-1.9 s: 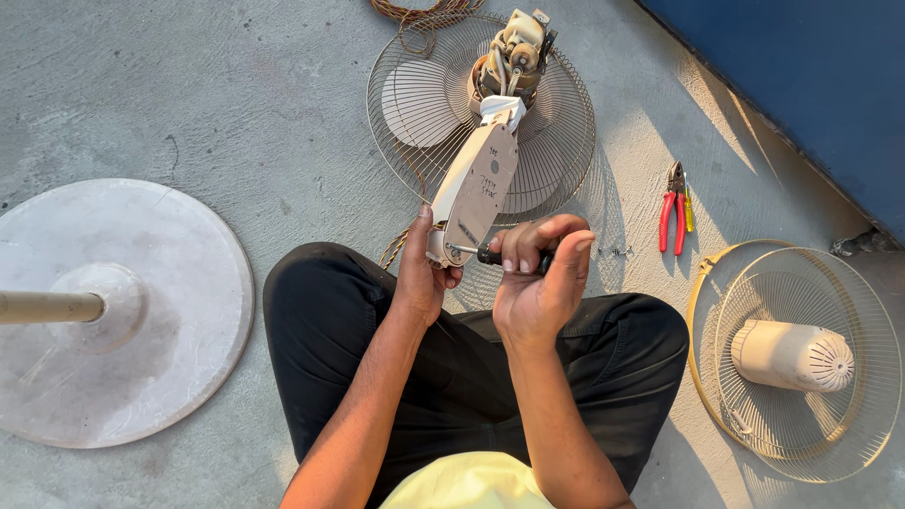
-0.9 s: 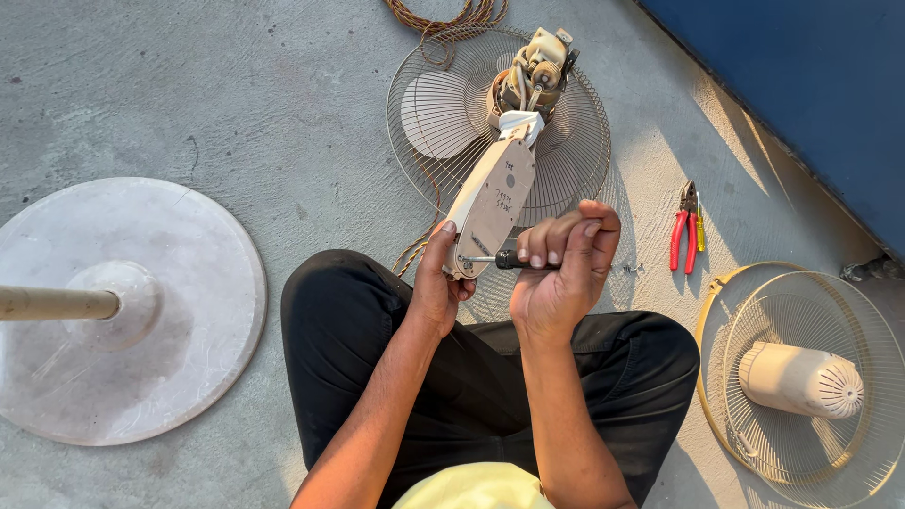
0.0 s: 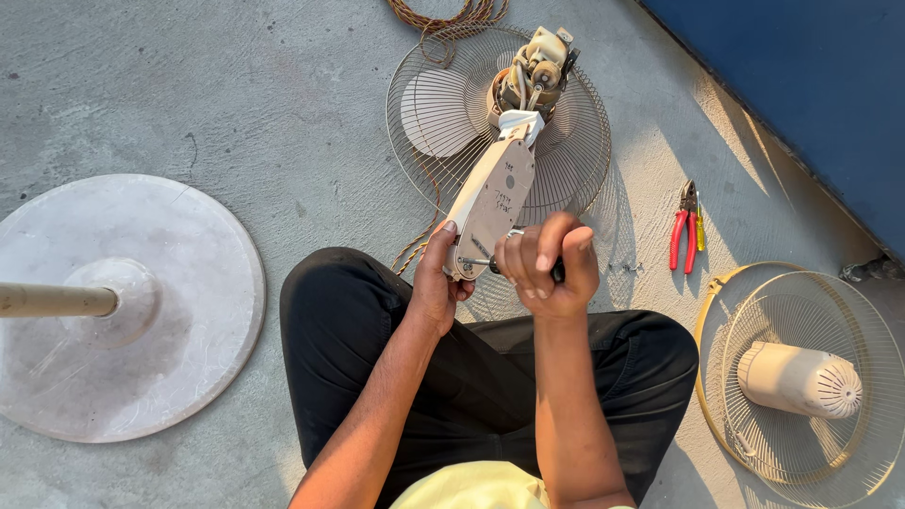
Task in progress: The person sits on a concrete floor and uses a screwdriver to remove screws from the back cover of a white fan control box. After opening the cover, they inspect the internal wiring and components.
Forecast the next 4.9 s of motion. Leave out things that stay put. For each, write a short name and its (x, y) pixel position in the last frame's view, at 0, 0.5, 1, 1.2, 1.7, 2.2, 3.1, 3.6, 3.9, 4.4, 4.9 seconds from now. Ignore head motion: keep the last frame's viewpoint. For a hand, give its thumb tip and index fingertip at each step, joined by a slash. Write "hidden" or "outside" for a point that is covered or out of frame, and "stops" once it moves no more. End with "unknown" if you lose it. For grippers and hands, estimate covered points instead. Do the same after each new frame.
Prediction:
black-handled screwdriver: (506, 264) (521, 254) (519, 251) (518, 255) (522, 244) (515, 260) stops
right hand: (592, 232)/(547, 264) (621, 218)/(591, 215) (635, 192)/(586, 211) (608, 216)/(585, 216) (572, 196)/(548, 219) (529, 271)/(552, 245) (519, 272)/(537, 236) (518, 261)/(534, 240) (506, 283)/(530, 239) (521, 266)/(539, 248) (519, 267)/(532, 222)

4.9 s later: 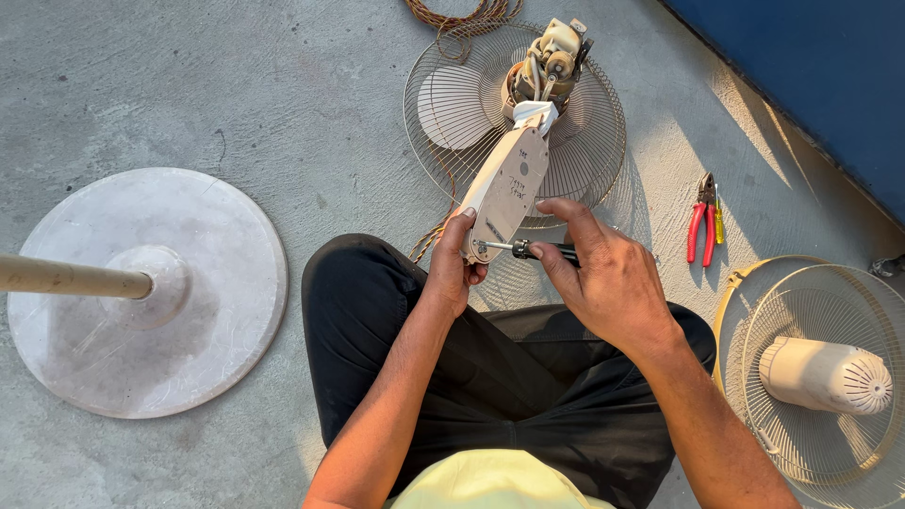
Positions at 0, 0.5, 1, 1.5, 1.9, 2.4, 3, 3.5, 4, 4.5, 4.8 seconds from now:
black-handled screwdriver: (529, 250) (540, 245) (541, 246) (541, 244) (540, 246) (538, 251) (517, 257) stops
right hand: (531, 250)/(546, 206) (535, 255)/(554, 236) (546, 250)/(594, 225) (543, 252)/(586, 236) (559, 249)/(584, 235) (551, 259)/(564, 243) (477, 251)/(493, 240) (484, 246)/(488, 238) (476, 249)/(492, 237) (485, 247)/(486, 235) (477, 249)/(496, 227)

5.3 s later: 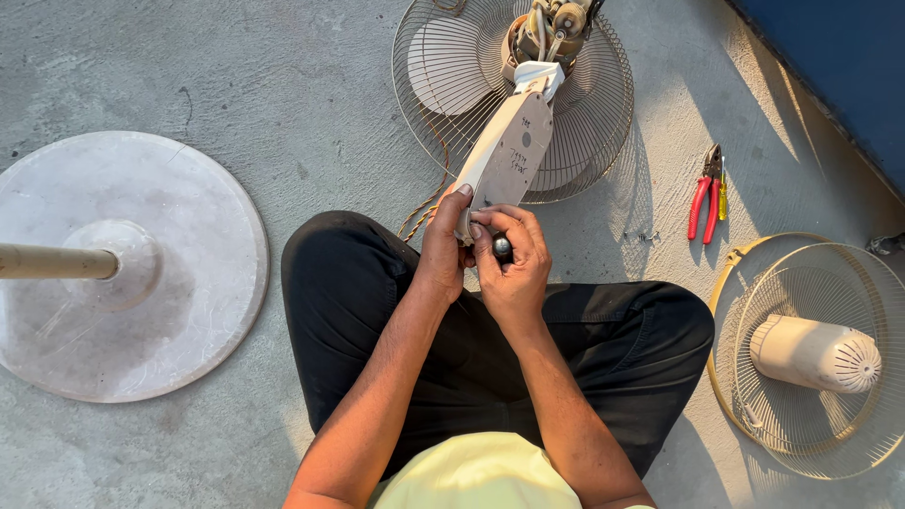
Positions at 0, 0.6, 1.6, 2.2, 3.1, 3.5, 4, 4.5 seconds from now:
black-handled screwdriver: (502, 249) (499, 247) (509, 250) (517, 269) (694, 208) (669, 232) (668, 230) (661, 230)
oval white back cover: (512, 163) (509, 163) (510, 166) (508, 170) (499, 167) (495, 161) stops
small metal screw: (474, 219) (471, 219) (472, 224) (521, 214) (664, 187) (651, 231) stops
left hand: (461, 191)/(478, 202) (458, 190)/(477, 204) (461, 192)/(480, 211) (463, 194)/(484, 209) (450, 187)/(464, 202) (441, 179)/(461, 196) stops
right hand: (474, 228)/(476, 218) (470, 228)/(473, 219) (473, 234)/(478, 218) (533, 217)/(519, 218) (662, 196)/(666, 186) (653, 236)/(655, 231) (650, 233)/(653, 229) (645, 232)/(648, 228)

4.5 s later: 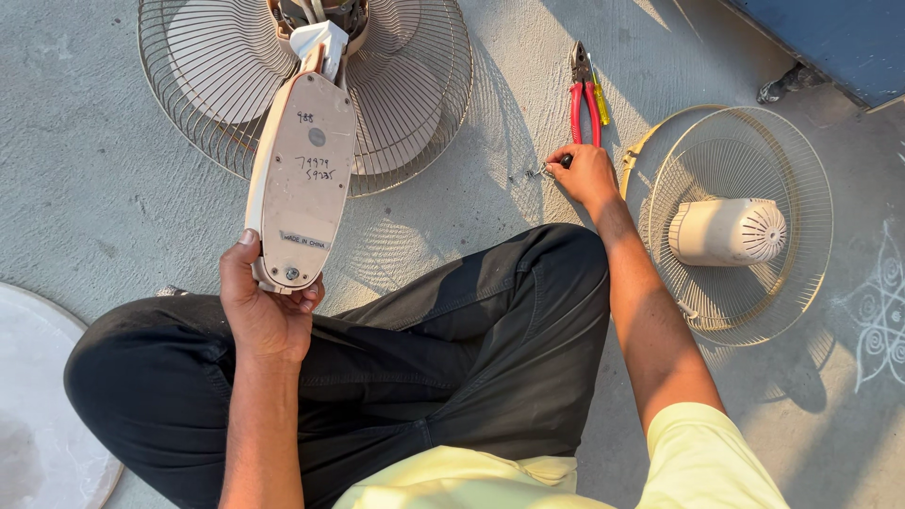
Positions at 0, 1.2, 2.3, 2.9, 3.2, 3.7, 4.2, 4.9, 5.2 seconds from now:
black-handled screwdriver: (564, 160) (563, 161) (364, 247) (344, 142) (350, 110) (389, 168) (382, 212) (387, 223) (412, 241)
white fan control box with motor and grille: (303, 153) (302, 160) (288, 166) (285, 174) (280, 175) (277, 172) (283, 173) (280, 169) (293, 160)
oval white back cover: (307, 180) (309, 181) (300, 189) (307, 196) (306, 195) (315, 189) (317, 193) (331, 186) (347, 205)
left hand: (243, 234)/(286, 234) (246, 236)/(289, 235) (237, 241)/(285, 239) (269, 241)/(304, 239) (258, 244)/(297, 242) (252, 242)/(295, 236) (244, 238)/(293, 228) (237, 233)/(296, 238) (240, 234)/(294, 239)
right hand: (548, 167)/(551, 162) (549, 164)/(552, 162) (319, 255)/(328, 202) (288, 140)/(322, 104) (304, 101)/(319, 95) (327, 100)/(337, 116) (338, 143)/(347, 164) (369, 147)/(369, 162) (391, 177)/(402, 194)

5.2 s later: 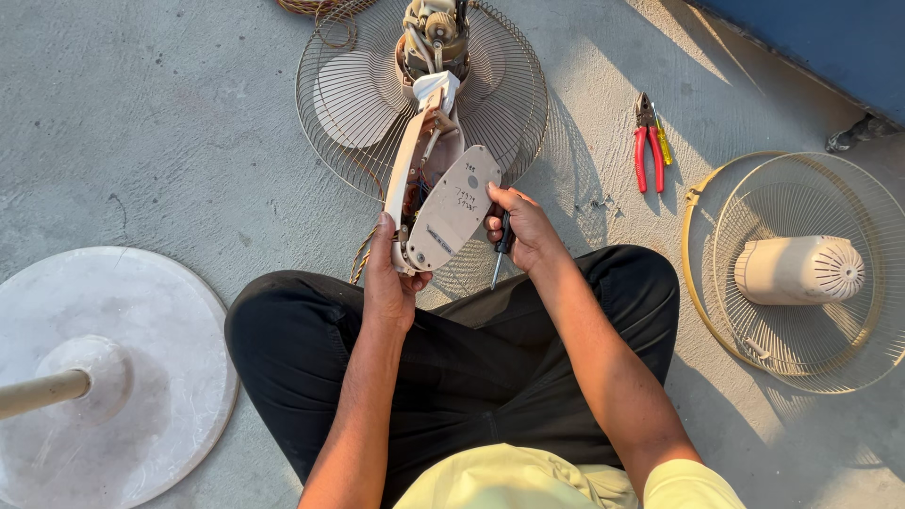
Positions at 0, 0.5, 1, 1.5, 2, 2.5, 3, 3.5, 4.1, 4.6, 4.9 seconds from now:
black-handled screwdriver: (505, 240) (524, 223) (519, 242) (559, 220) (555, 190) (502, 230) (480, 290) (498, 174) (477, 186) (474, 200) (470, 205)
white fan control box with motor and grille: (424, 164) (427, 162) (431, 164) (440, 155) (444, 155) (441, 149) (432, 157) (426, 157) (432, 160) (449, 158) (444, 170)
oval white back cover: (454, 206) (458, 227) (467, 269) (475, 269) (477, 262) (474, 259) (442, 317) (442, 309) (444, 312) (471, 309) (469, 318)
left hand: (381, 218)/(415, 228) (380, 223)/(405, 223) (380, 227)/(396, 224) (390, 224)/(409, 214) (393, 213)/(410, 203) (370, 205)/(412, 190) (356, 210)/(406, 201) (350, 209)/(401, 197) (356, 207)/(413, 200) (423, 267)/(405, 249) (445, 150)/(399, 154)
right hand: (492, 185)/(499, 200) (507, 216)/(513, 174) (505, 244)/(490, 217) (546, 182)/(538, 157) (570, 169)/(573, 152) (477, 231)/(470, 220) (468, 304)/(465, 297) (466, 182)/(462, 170) (447, 198)/(448, 204) (449, 219)/(455, 218) (446, 223)/(445, 222)

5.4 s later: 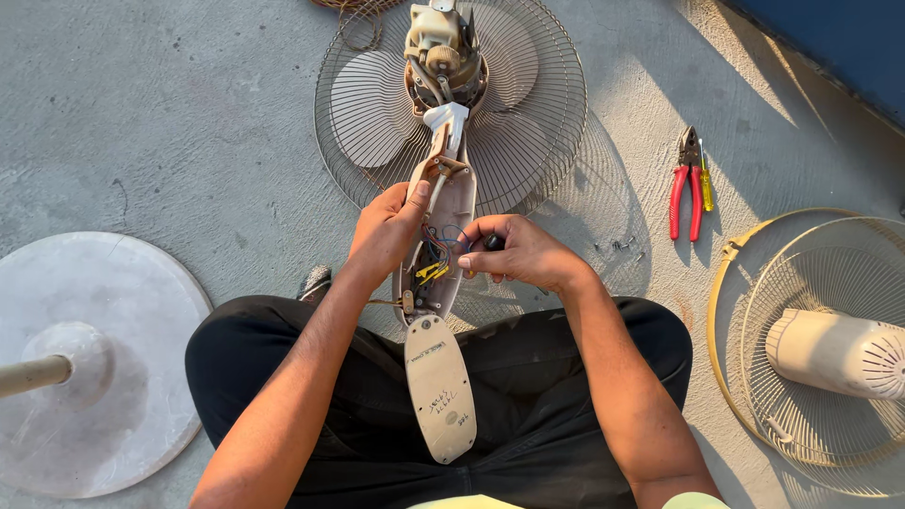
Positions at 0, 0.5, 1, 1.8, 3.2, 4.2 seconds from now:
black-handled screwdriver: (493, 243) (506, 234) (521, 226) (456, 282) stops
right hand: (462, 263)/(459, 256) (470, 255)/(470, 228) (487, 240)/(491, 226) (427, 288)/(419, 271) (432, 291)/(418, 274) (436, 296)/(428, 272)

